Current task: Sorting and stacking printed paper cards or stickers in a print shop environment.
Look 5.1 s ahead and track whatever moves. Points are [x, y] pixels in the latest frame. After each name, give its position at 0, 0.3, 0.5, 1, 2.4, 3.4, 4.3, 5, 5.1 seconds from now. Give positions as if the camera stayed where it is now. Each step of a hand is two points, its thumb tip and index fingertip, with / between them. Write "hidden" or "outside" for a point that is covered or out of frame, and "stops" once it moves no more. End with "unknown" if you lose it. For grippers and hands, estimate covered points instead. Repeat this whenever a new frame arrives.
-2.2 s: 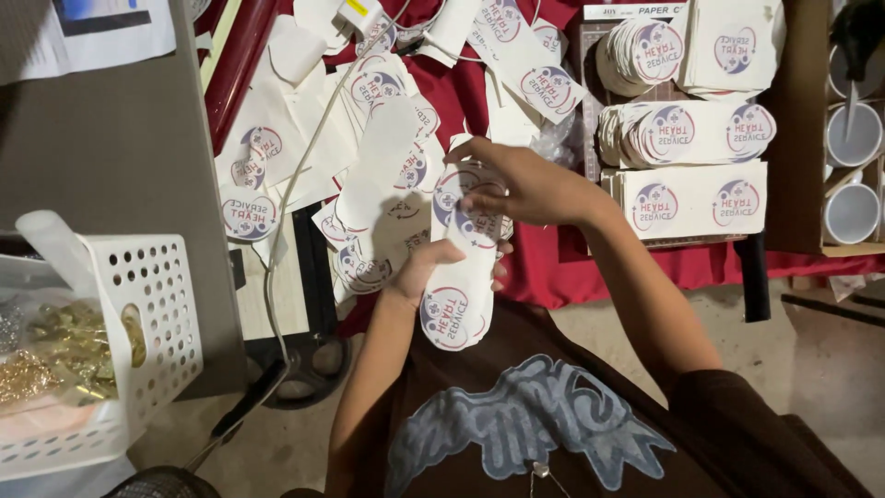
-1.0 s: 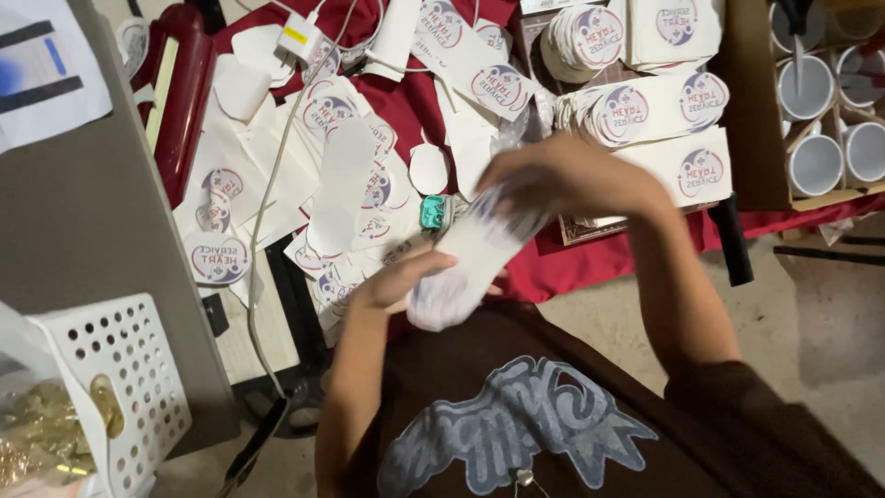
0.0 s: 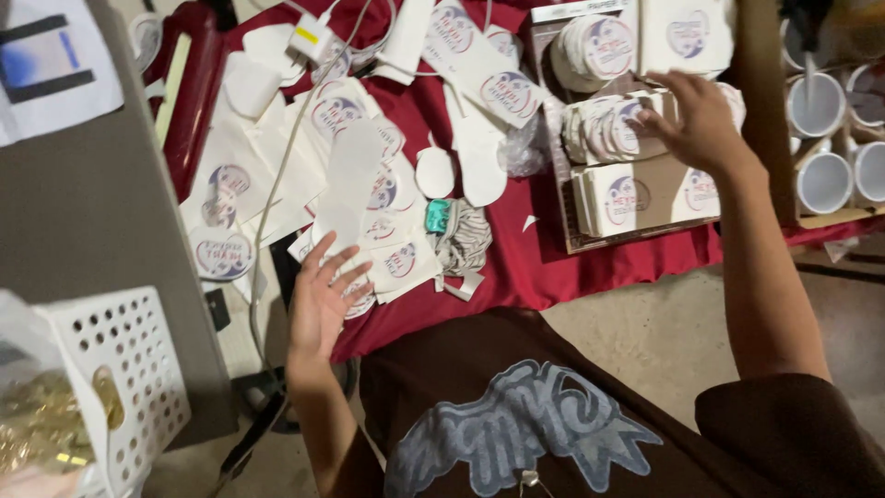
rounded paper strip with two logos: [347, 187] [347, 187] [339, 185] [308, 180] [336, 190] [360, 197] stops
rounded printed paper strips: hidden hidden hidden [362, 147] [445, 135] [464, 179] [695, 146] [673, 144] [668, 142]
left hand: [309, 260]/[332, 236] [318, 265]/[301, 246] [362, 252]/[305, 226] [307, 246]/[308, 245] [321, 242]/[315, 231] [400, 235]/[408, 216] [368, 235]/[360, 216] [389, 231]/[383, 207] [410, 229]/[405, 204]
right hand: [639, 123]/[652, 78] [622, 114]/[632, 79] [556, 139]/[561, 100] [399, 204]/[367, 153] [447, 154]/[463, 104] [463, 184]/[485, 156] [686, 155]/[728, 131] [709, 187]/[769, 122] [707, 181]/[748, 116]

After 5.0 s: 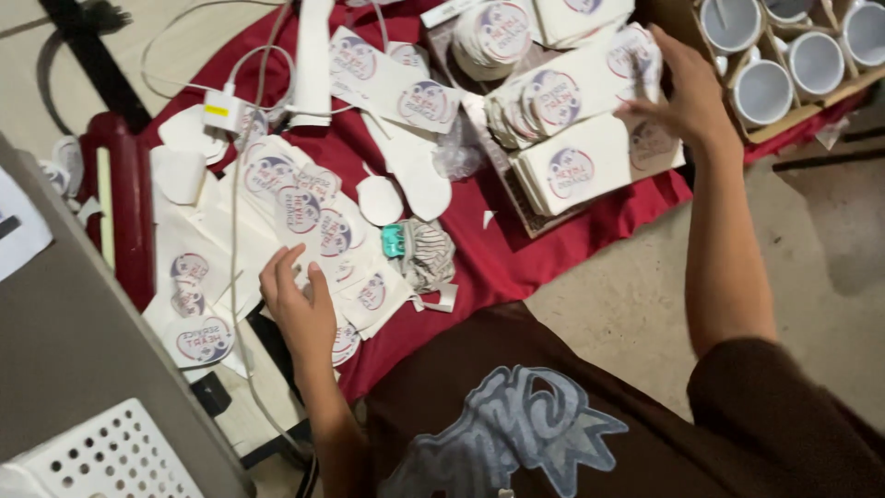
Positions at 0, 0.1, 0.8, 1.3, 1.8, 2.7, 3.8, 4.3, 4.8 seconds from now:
rounded paper strip with two logos: [296, 242] [296, 242] [296, 242] [296, 242] [296, 242] [313, 228] [573, 81] [562, 91] [570, 97]
rounded printed paper strips: [592, 77] [589, 77] [588, 73] [578, 57] [578, 57] [578, 57] hidden hidden hidden
left hand: [316, 268]/[303, 248] [332, 260]/[319, 239] [632, 195]/[603, 119] [614, 184]/[592, 124] [461, 206]/[424, 181] [307, 276]/[294, 263] [305, 279]/[282, 258] [525, 143]/[497, 76] [542, 148]/[534, 89]
right hand: [624, 112]/[656, 27] [624, 106]/[637, 28] [629, 97]/[602, 40] [708, 77]/[698, 72] [711, 48]/[720, 43] [335, 230]/[360, 206] [571, 71]/[532, 60] [607, 83]/[618, 10] [608, 58]/[611, 31]

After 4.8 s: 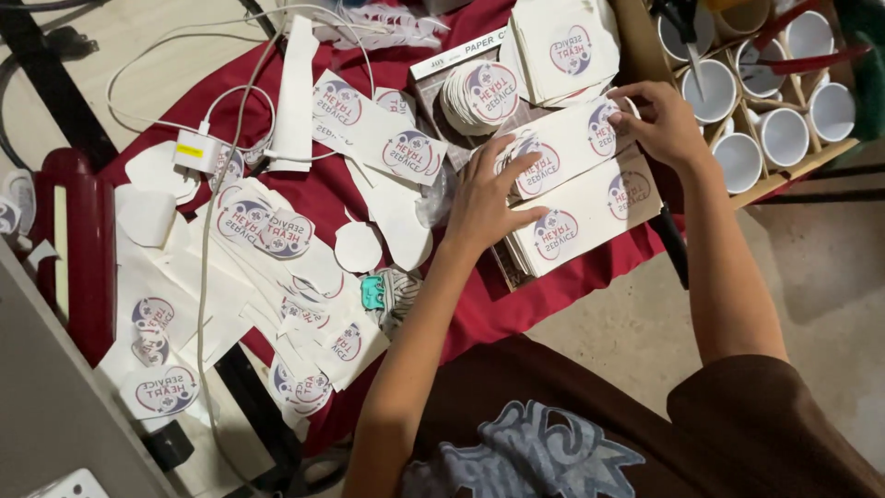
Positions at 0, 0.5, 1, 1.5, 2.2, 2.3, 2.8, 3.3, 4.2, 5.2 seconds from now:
rounded paper strip with two logos: [570, 149] [569, 143] [559, 133] stops
small bunch of printed paper strips: hidden hidden [293, 243] [282, 243] [273, 234] [276, 232] [281, 223] [284, 221] [357, 318] [517, 233]
left hand: [541, 212]/[538, 156] [538, 191]/[533, 144] [282, 256]/[244, 255] [300, 252]/[234, 254] [293, 247]/[232, 239] [287, 252]/[232, 239] [283, 246]/[254, 231] [318, 272]/[323, 242] [385, 332]/[416, 324] [449, 267]/[446, 241]
right hand: [611, 120]/[615, 93] [614, 107]/[626, 88] [606, 109]/[600, 85] [298, 234]/[248, 211] [281, 217]/[256, 198] [269, 197]/[276, 179] [284, 207]/[279, 192] [274, 186]/[268, 158] [353, 278]/[359, 218] [585, 174]/[598, 156]

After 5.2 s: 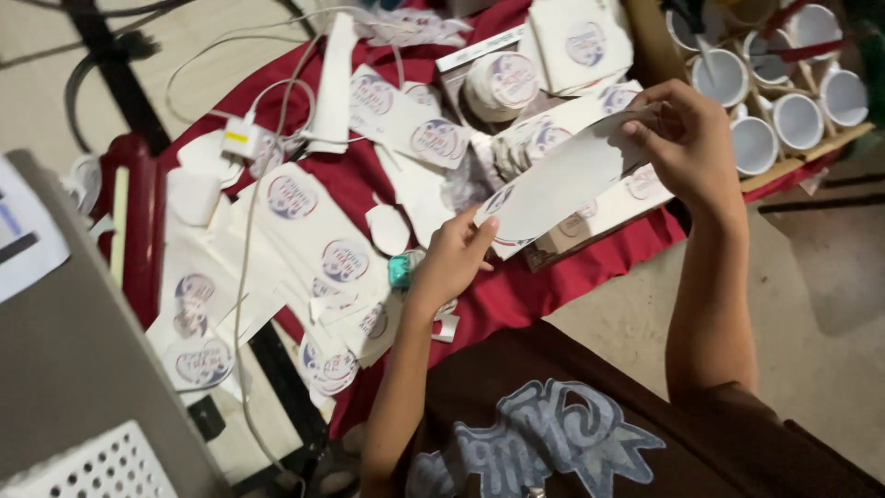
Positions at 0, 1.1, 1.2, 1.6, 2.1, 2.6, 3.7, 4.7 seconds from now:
small bunch of printed paper strips: [564, 177] [592, 129] [601, 124] [608, 120] [608, 120] [608, 120] hidden hidden
single oval-ended printed paper strip: [567, 177] [594, 136] [603, 134] [702, 103] [547, 204] [551, 208] [575, 134] [596, 114]
left hand: [496, 220]/[491, 203] [554, 164]/[538, 133] [547, 148]/[538, 129] [556, 139]/[548, 118] [556, 166]/[568, 121] [558, 192]/[559, 196] [546, 169]/[535, 164] [561, 161]/[567, 114]
right hand: [624, 127]/[636, 109] [647, 105]/[653, 90] [668, 99]/[670, 82] [811, 93]/[819, 88] [606, 201]/[642, 164] [576, 158]/[568, 149] [626, 108]/[632, 103] [585, 128]/[585, 90]

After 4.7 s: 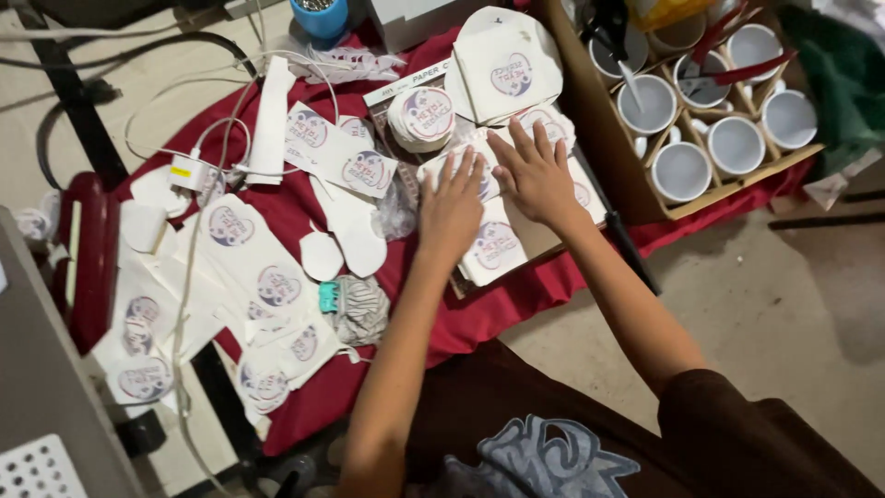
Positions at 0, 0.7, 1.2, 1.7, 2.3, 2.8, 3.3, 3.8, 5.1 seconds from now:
single oval-ended printed paper strip: [505, 156] [485, 164] stops
bunch of wide rounded printed sheets: [254, 255] [254, 255] [254, 255] [254, 255] [258, 275] [277, 267] [269, 226] [188, 274] [194, 327]
rectangular paper sheet with two logos: hidden hidden hidden hidden hidden hidden [285, 289] hidden [453, 244]
left hand: [476, 202]/[476, 158] [343, 303]/[309, 287] [299, 327]/[259, 319] [254, 329]/[227, 329] [261, 328]/[244, 339] [245, 321]/[233, 313] [209, 304]/[149, 312] [185, 281]/[195, 260] [146, 330]/[176, 276]
right hand: [496, 171]/[493, 135] [464, 166]/[452, 114] [307, 318]/[281, 292] [283, 273]/[287, 227] [274, 291]/[300, 263] [302, 285]/[324, 270] [273, 242]/[274, 211] [223, 300]/[229, 253] [491, 240]/[487, 227]

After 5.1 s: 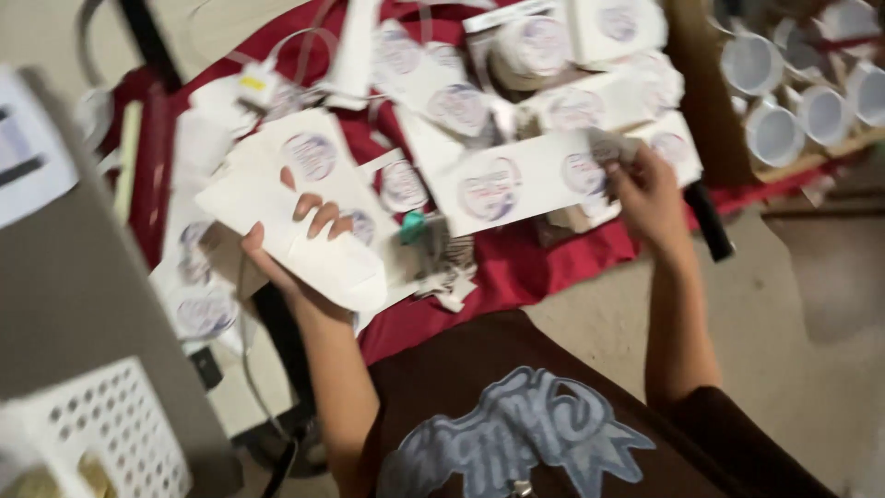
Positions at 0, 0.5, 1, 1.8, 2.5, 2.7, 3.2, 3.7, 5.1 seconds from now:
bunch of wide rounded printed sheets: [297, 235] [342, 237] [359, 238] [443, 206] [582, 142] [614, 94] [632, 82] [607, 75] [614, 73]
rectangular paper sheet with two logos: [532, 180] [609, 155] [627, 160] [620, 164] stops
left hand: [250, 232]/[280, 175] [311, 215]/[344, 171] [321, 216]/[355, 171] [359, 203]/[324, 159] [508, 175]/[487, 146] [547, 126]/[532, 105] [615, 111]/[619, 43] [586, 123]/[579, 39] [358, 199]/[284, 208]
right hand: [610, 171]/[606, 157] [678, 128]/[725, 83] [567, 193]/[558, 164] [491, 217]/[482, 182] [630, 135]/[633, 104] [654, 80]/[680, 42] [627, 111]/[626, 40] [619, 113]/[587, 42] [554, 202]/[544, 167]

